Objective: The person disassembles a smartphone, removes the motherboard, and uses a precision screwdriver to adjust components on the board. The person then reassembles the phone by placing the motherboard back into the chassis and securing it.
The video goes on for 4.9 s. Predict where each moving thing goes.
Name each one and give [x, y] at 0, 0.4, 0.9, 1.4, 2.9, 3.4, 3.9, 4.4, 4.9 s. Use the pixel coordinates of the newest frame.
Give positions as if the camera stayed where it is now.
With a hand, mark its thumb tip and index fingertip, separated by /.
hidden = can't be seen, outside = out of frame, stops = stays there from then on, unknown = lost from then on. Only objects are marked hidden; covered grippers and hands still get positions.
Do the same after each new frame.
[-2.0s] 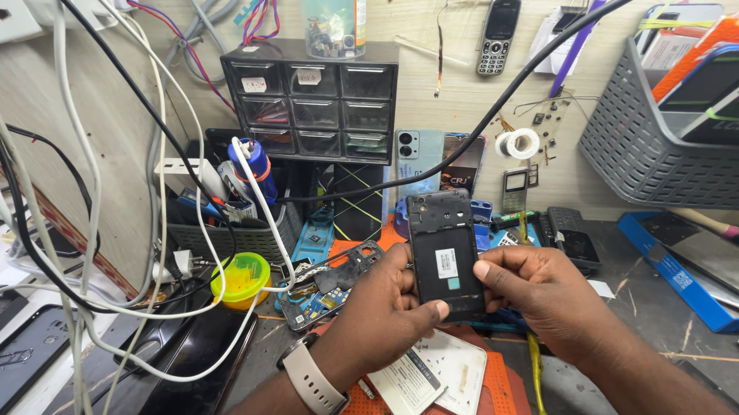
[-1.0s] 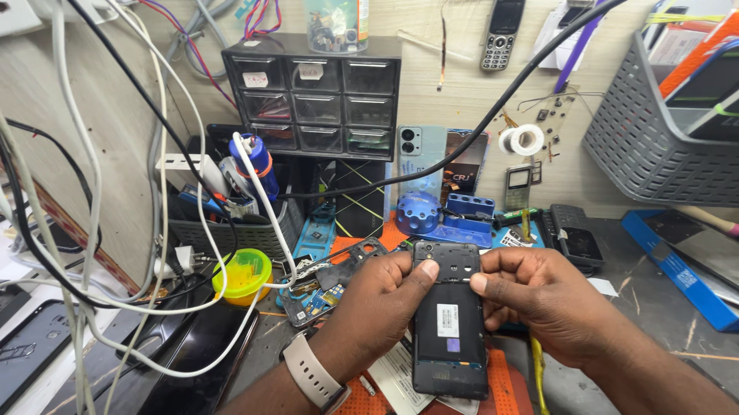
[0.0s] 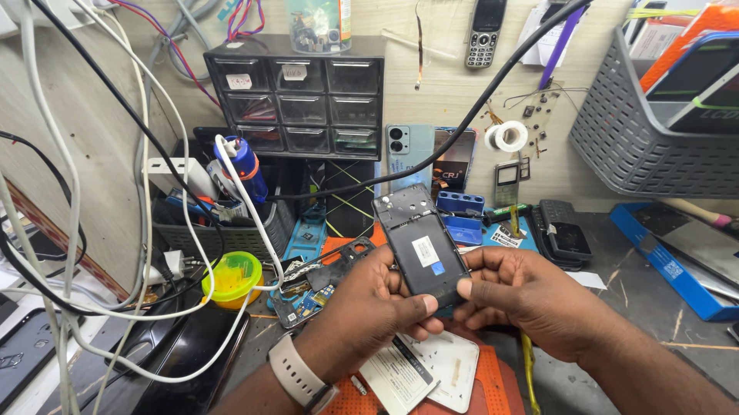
black smartphone without back cover: [423, 250] [430, 289] [436, 282] [442, 296] [435, 281] [415, 285] [417, 301] [407, 330] [412, 337]
left hand: [431, 301]/[433, 264] [402, 237]/[333, 176] [421, 284]/[422, 275] [432, 304]/[433, 287] [420, 273]/[418, 265] [406, 259]/[406, 262] [420, 268]/[414, 286] [420, 258]/[421, 286] [427, 275]/[429, 286]
right hand: [460, 282]/[447, 274] [470, 286]/[453, 278] [463, 284]/[457, 270] [451, 299]/[449, 291] [470, 273]/[459, 253] [464, 274]/[447, 266] [464, 278]/[443, 263] [453, 285]/[435, 278] [451, 283]/[432, 273]

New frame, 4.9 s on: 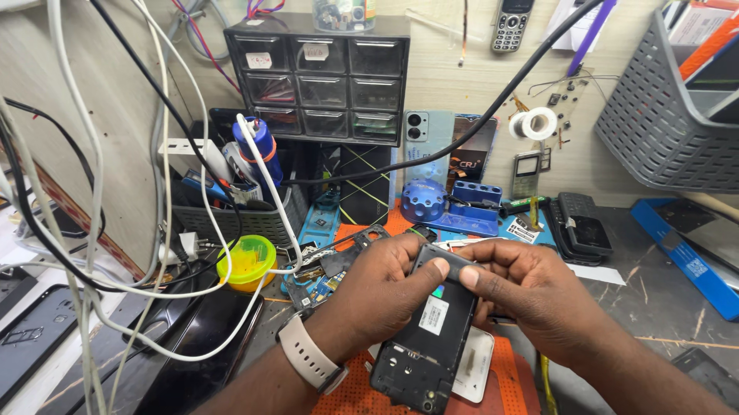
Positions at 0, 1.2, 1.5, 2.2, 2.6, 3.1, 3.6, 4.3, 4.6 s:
black smartphone without back cover: [428, 326] [446, 333] [429, 327] [431, 337] [434, 337] [425, 329] [424, 320] [425, 304] [382, 251]
left hand: [446, 264]/[447, 276] [434, 260]/[442, 282] [431, 260]/[439, 276] [450, 278]/[446, 282] [458, 298]/[446, 291] [444, 266]/[442, 268] [426, 252]/[430, 261] [397, 237]/[408, 247] [345, 201]/[363, 197]
right hand: [470, 273]/[450, 263] [470, 271]/[454, 276] [468, 270]/[459, 270] [472, 282]/[461, 285] [477, 278]/[469, 285] [470, 284]/[459, 287] [481, 266]/[470, 286] [487, 247]/[505, 259] [501, 245]/[518, 244]

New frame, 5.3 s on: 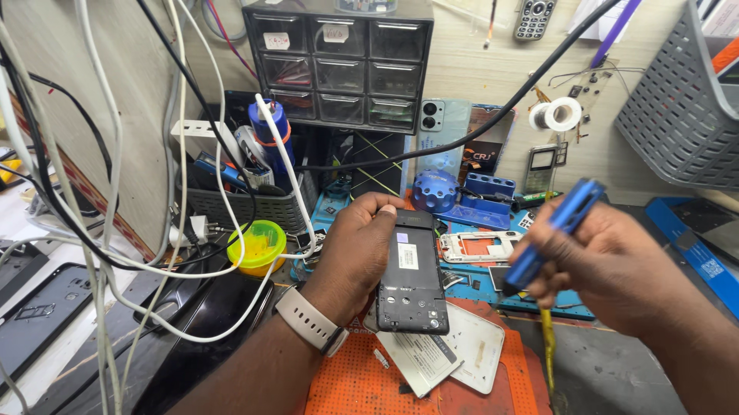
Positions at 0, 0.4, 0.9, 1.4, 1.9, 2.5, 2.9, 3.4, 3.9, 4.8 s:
black smartphone without back cover: [411, 270] [412, 271] [433, 301] [446, 320] [439, 317] [438, 317] [437, 314] [438, 318] [445, 322] [443, 325]
blue electric precision screwdriver: [552, 237] [508, 265] [555, 219] [552, 219] [548, 221] [547, 225] [544, 228] [536, 232] [531, 235] [529, 236]
left hand: [393, 207]/[409, 209] [395, 217]/[408, 211] [431, 258]/[448, 251] [468, 278]/[464, 274] [462, 284]/[458, 276] [462, 285]/[456, 278] [449, 288]/[443, 254] [451, 290]/[446, 257] [440, 263]/[448, 260] [439, 268]/[448, 263]
right hand: [533, 229]/[530, 248] [498, 285]/[496, 260] [554, 232]/[545, 204] [546, 231]/[542, 204] [542, 238]/[542, 202] [536, 243]/[540, 209] [527, 250]/[534, 217] [519, 255]/[526, 221] [513, 262]/[524, 225] [511, 264]/[520, 227]

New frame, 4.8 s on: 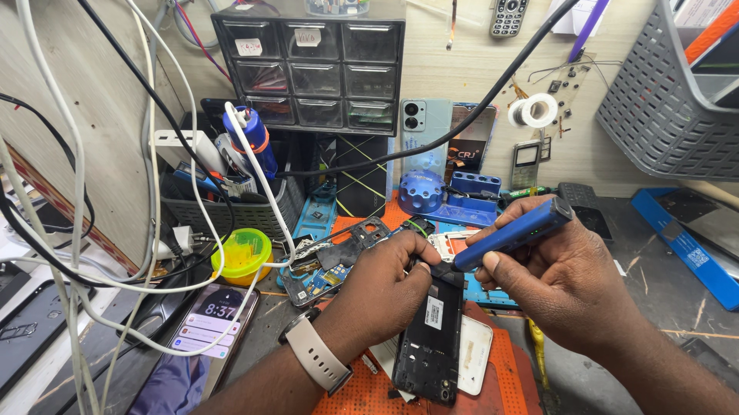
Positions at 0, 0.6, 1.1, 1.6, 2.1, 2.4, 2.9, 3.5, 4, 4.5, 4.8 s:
black smartphone without back cover: [431, 327] [430, 328] [426, 331] [376, 256] [392, 277] [403, 315] [407, 325] [408, 324] [417, 329] stops
blue electric precision screwdriver: [512, 235] [510, 236] [511, 237] [498, 248] [488, 264] [544, 221] [520, 239] [524, 237] [533, 227] stops
left hand: [425, 270]/[434, 265] [424, 270]/[434, 265] [421, 273]/[432, 268] [354, 209]/[362, 202] [382, 232]/[384, 221] [412, 263]/[423, 253] [416, 277]/[429, 261] [422, 278]/[432, 262] [450, 284]/[446, 279] [448, 294]/[441, 286] [448, 294]/[439, 285]
right hand: [495, 263]/[503, 225] [495, 265]/[504, 225] [494, 265]/[502, 227] [490, 268]/[490, 240] [486, 286]/[480, 262] [531, 244]/[540, 206] [505, 265]/[511, 226] [508, 263]/[516, 224] [517, 247]/[525, 214] stops

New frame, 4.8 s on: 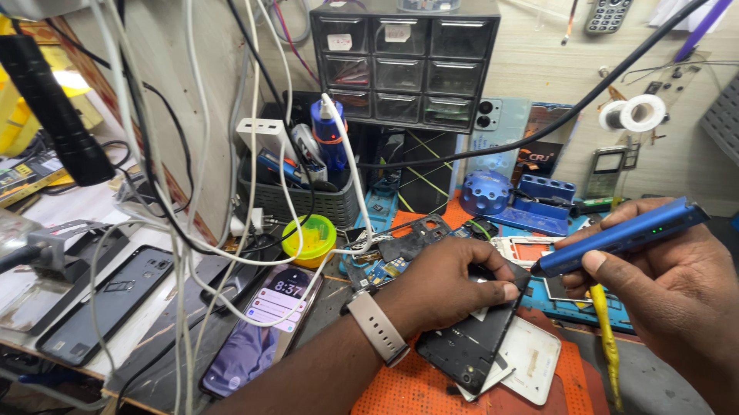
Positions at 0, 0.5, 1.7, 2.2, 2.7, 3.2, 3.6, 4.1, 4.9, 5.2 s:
black smartphone without back cover: [475, 325] [473, 321] [472, 319] [472, 320] [472, 320] [472, 321] [473, 321] [452, 285] [471, 328] [475, 330]
blue electric precision screwdriver: [615, 237] [612, 239] [596, 248] [598, 247] [598, 247] [599, 247] [598, 246] [602, 253] [609, 247] [613, 241]
left hand: [513, 298]/[502, 288] [513, 295]/[505, 288] [498, 297]/[491, 266] [493, 282]/[492, 263] [491, 276]/[494, 262] [490, 276]/[493, 262] [490, 274]/[494, 263] [455, 243]/[457, 234] [493, 296]/[507, 290] [516, 308]/[515, 301]
right hand: [597, 257]/[607, 226] [594, 257]/[605, 223] [583, 280]/[595, 246] [582, 277]/[593, 240] [578, 274]/[590, 238] [578, 272]/[590, 237] [580, 275]/[591, 237] [584, 281]/[595, 242] [598, 268]/[601, 233] [602, 258]/[605, 223]

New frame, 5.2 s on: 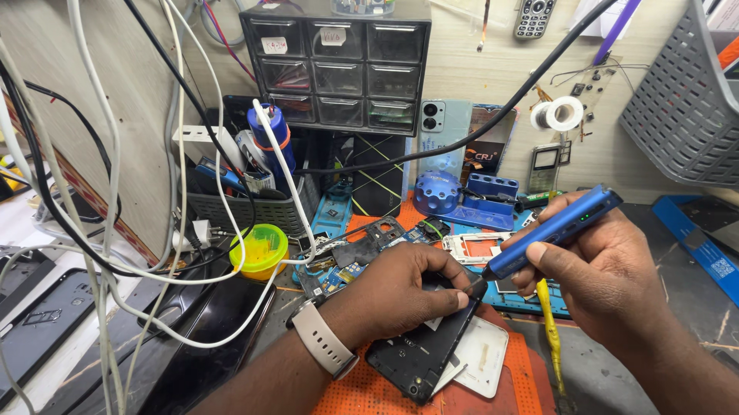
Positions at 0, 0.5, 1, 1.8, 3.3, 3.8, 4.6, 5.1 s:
black smartphone without back cover: [427, 331] [427, 330] [426, 330] [434, 334] [442, 351] stops
blue electric precision screwdriver: [548, 234] [552, 235] [552, 236] [554, 232] [534, 240] [533, 245] [532, 252] [530, 253]
left hand: [464, 306]/[463, 299] [465, 303]/[462, 296] [465, 301]/[459, 295] [451, 295]/[456, 263] [461, 315]/[462, 284] stops
right hand: [540, 251]/[542, 217] [542, 252]/[548, 218] [541, 254]/[548, 218] [539, 252]/[551, 212] [526, 261]/[534, 228] [517, 271]/[529, 233] [510, 281]/[522, 241] [508, 283]/[518, 241]

